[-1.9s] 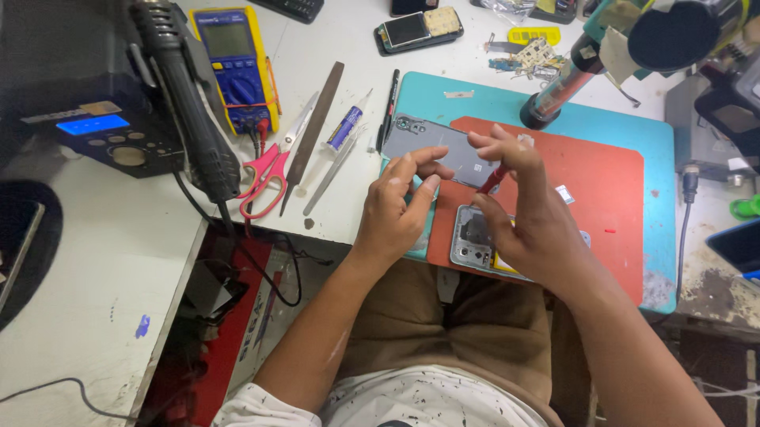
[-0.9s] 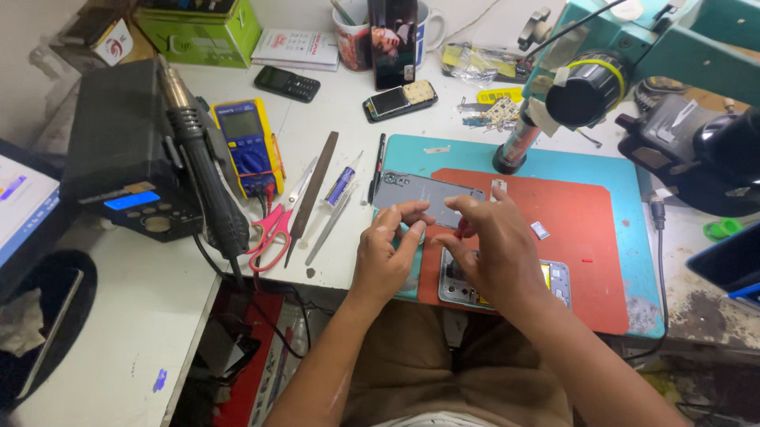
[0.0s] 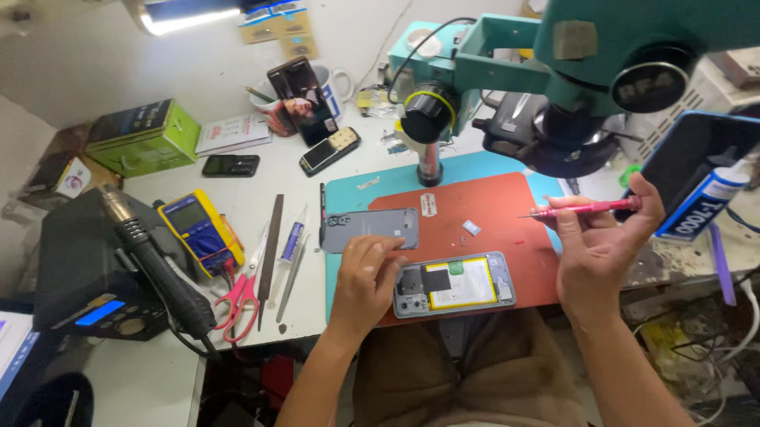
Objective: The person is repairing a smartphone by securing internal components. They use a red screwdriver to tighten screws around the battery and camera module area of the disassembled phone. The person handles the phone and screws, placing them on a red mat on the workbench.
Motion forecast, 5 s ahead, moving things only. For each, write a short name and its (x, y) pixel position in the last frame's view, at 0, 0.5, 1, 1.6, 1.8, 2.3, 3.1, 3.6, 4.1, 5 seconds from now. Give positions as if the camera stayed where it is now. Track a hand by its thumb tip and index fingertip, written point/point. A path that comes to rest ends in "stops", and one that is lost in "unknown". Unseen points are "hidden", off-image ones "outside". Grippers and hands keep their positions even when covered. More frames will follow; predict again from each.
red precision screwdriver: (584, 210) (565, 208) (552, 211) (521, 230) (495, 238) (485, 247) (458, 260) (421, 299) (414, 299) (424, 298)
left hand: (401, 257)/(399, 244) (455, 240)/(457, 237) (448, 234)/(435, 230) (443, 246)/(436, 245) (447, 255)/(438, 248) (443, 261)/(436, 253) (409, 269)/(406, 262) (340, 235)/(353, 238) (343, 238)/(355, 239) (389, 315)/(376, 311)
right hand: (563, 211)/(626, 184) (544, 213)/(598, 179) (532, 214)/(592, 178) (502, 234)/(553, 206) (478, 241)/(524, 217) (463, 255)/(503, 226) (439, 268)/(476, 237) (411, 308)/(425, 279) (405, 307)/(416, 279) (413, 310)/(430, 280)

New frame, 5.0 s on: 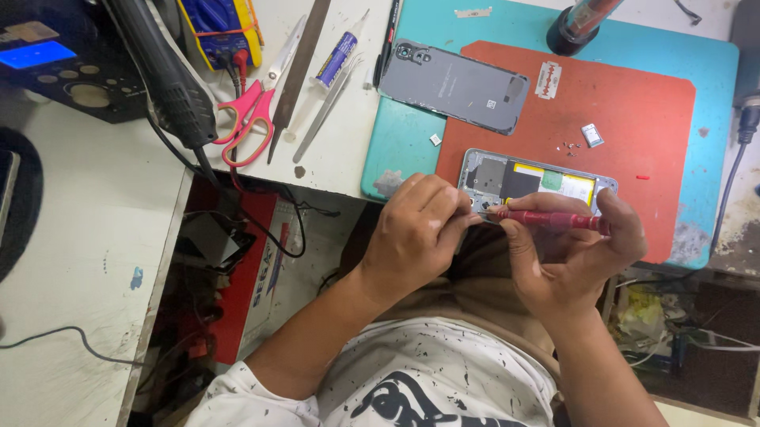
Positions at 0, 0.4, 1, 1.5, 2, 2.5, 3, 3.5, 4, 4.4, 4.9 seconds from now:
red precision screwdriver: (546, 218) (549, 218) (550, 214) (553, 216) (551, 222) (550, 226) (541, 220) (534, 216) (518, 198) (510, 200) (506, 203)
left hand: (475, 217)/(463, 208) (462, 220)/(465, 212) (457, 224)/(475, 212) (460, 220)/(476, 215) (461, 223)/(477, 219) (460, 223)/(475, 216) (459, 221)/(476, 218) (463, 222)/(472, 215) (443, 99)/(450, 97) (439, 102)/(445, 106) (432, 104)/(439, 110)
right hand: (507, 221)/(593, 204) (511, 221)/(602, 200) (508, 219)/(597, 191) (512, 222)/(602, 195) (508, 224)/(595, 200) (508, 227)/(595, 208) (504, 225)/(579, 197) (500, 226)/(567, 193) (481, 198)/(520, 173) (500, 215)/(519, 184) (492, 221)/(509, 187)

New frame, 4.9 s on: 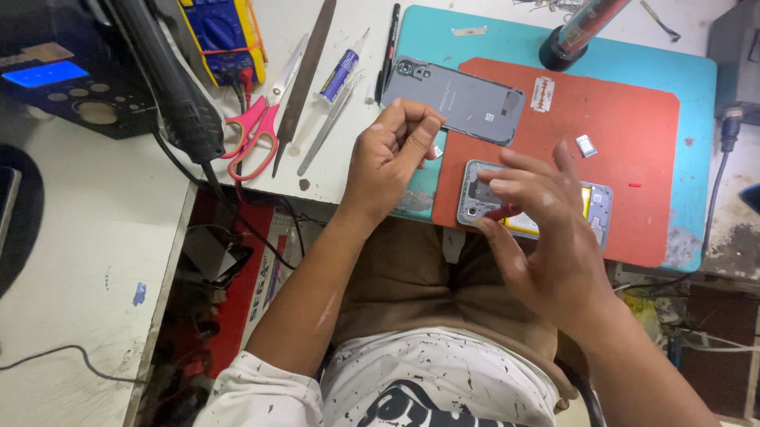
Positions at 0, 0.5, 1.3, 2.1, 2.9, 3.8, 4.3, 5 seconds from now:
red precision screwdriver: (505, 211) (511, 227) (526, 324) (595, 246) (545, 206) (520, 190) (522, 187) (514, 183)
left hand: (435, 120)/(441, 125) (442, 128)/(441, 128) (563, 158)/(553, 143) (505, 217)/(510, 193) (489, 201)/(493, 154) (458, 127)/(459, 88) (457, 117)/(466, 100) (454, 117)/(464, 108)
right hand: (491, 229)/(508, 196) (490, 235)/(521, 205) (496, 326)/(556, 321) (546, 237)/(657, 239) (515, 216)/(588, 176) (497, 193)/(521, 157) (487, 191)/(526, 161) (480, 197)/(508, 150)

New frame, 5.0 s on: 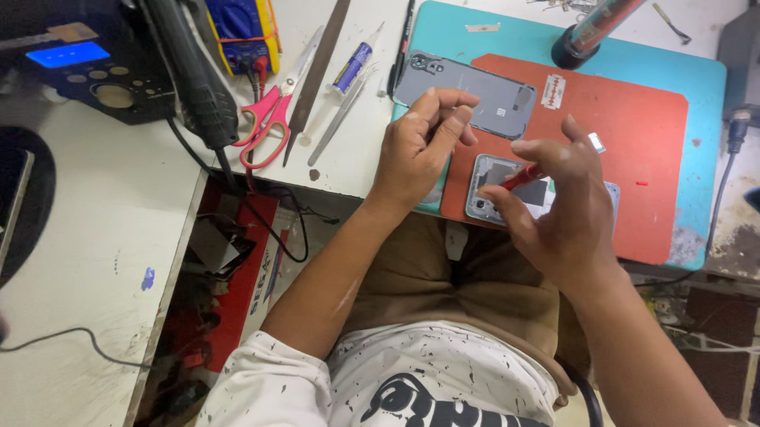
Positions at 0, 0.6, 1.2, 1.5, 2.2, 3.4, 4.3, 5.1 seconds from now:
red precision screwdriver: (521, 178) (508, 184) (663, 159) (671, 163) (651, 171) (572, 173) (529, 175) (528, 175)
left hand: (462, 112)/(471, 104) (459, 112)/(468, 105) (472, 118)/(476, 105) (496, 142)/(502, 114) (552, 177)/(550, 169) (514, 191)/(500, 172) (472, 130)/(478, 120) (471, 153)/(478, 152)
right hand: (487, 191)/(517, 145) (499, 197)/(519, 152) (626, 162)/(727, 135) (624, 161)/(734, 141) (597, 173)/(724, 152) (527, 179)/(616, 139) (522, 179)/(546, 139) (524, 176)/(555, 138)

